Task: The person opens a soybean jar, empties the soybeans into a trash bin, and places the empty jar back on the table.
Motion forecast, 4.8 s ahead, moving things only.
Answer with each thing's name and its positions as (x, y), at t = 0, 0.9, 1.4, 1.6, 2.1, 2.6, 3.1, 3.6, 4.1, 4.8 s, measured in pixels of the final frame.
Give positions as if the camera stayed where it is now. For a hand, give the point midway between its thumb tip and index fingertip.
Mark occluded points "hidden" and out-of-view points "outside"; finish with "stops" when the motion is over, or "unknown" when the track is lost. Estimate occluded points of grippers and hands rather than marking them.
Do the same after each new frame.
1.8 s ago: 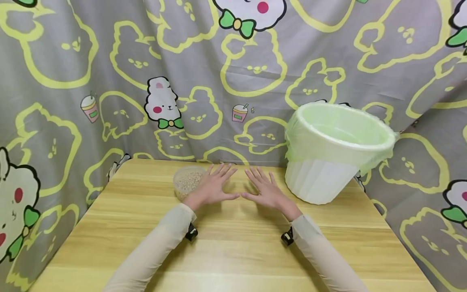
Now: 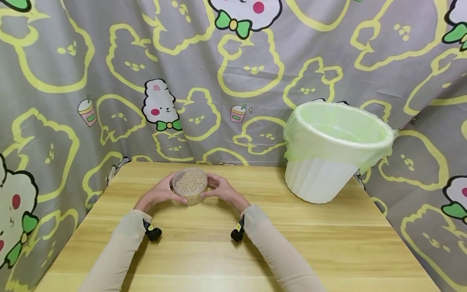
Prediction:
clear plastic jar: (190, 187) (214, 174) (241, 164) (245, 166) (248, 169) (248, 169) (245, 174) stops
round translucent lid: (190, 182) (214, 168) (241, 159) (245, 161) (248, 165) (250, 165) (248, 171) stops
soybeans: (190, 187) (214, 174) (241, 164) (245, 166) (248, 169) (248, 168) (245, 174) stops
left hand: (185, 186) (210, 173) (237, 161) (242, 164) (247, 169) (248, 170) (245, 174) stops
right hand: (201, 185) (227, 171) (254, 161) (257, 164) (258, 167) (252, 165) (248, 170) (248, 166) (248, 165) (247, 169)

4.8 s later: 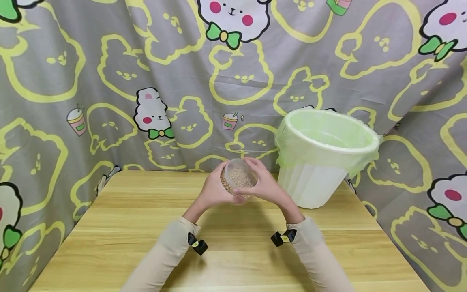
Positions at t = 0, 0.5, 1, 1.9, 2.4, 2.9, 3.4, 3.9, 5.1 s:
clear plastic jar: (236, 181) (236, 185) (230, 187) (208, 170) (208, 169) (210, 171) (211, 172) (209, 163) (257, 115)
round translucent lid: (240, 176) (241, 180) (249, 176) (261, 202) (262, 208) stops
soybeans: (236, 180) (236, 185) (230, 187) (208, 167) (208, 167) (210, 169) (211, 170) (209, 160) (257, 114)
left hand: (238, 180) (238, 184) (232, 187) (206, 168) (206, 168) (208, 169) (209, 170) (207, 160) (257, 107)
right hand: (239, 174) (239, 181) (247, 178) (261, 203) (259, 209) (259, 194) (297, 142) (319, 148) (315, 155)

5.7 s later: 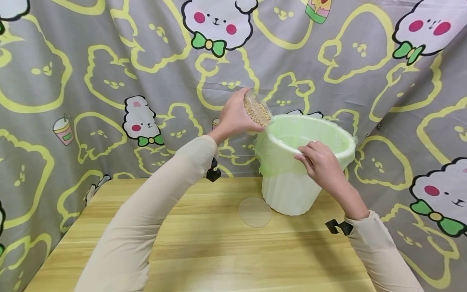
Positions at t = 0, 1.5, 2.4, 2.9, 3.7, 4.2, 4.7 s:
clear plastic jar: (255, 111) (262, 109) (267, 110) (269, 110) (272, 110) (275, 112) (278, 111)
soybeans: (256, 113) (266, 117) (269, 119) (271, 120) (271, 122) (270, 125) (272, 130)
left hand: (258, 107) (266, 108) (272, 109) (275, 110) (278, 109) (280, 102) (283, 98)

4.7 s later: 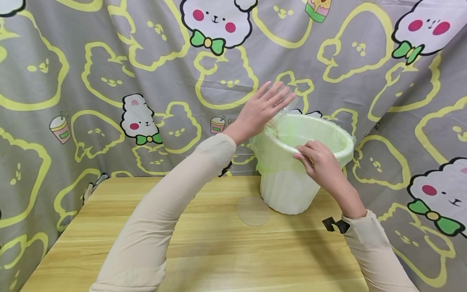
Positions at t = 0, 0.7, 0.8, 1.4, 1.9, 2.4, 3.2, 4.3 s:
clear plastic jar: (277, 110) (283, 113) (284, 113) (288, 105) (287, 107) (245, 95) (205, 174) hidden

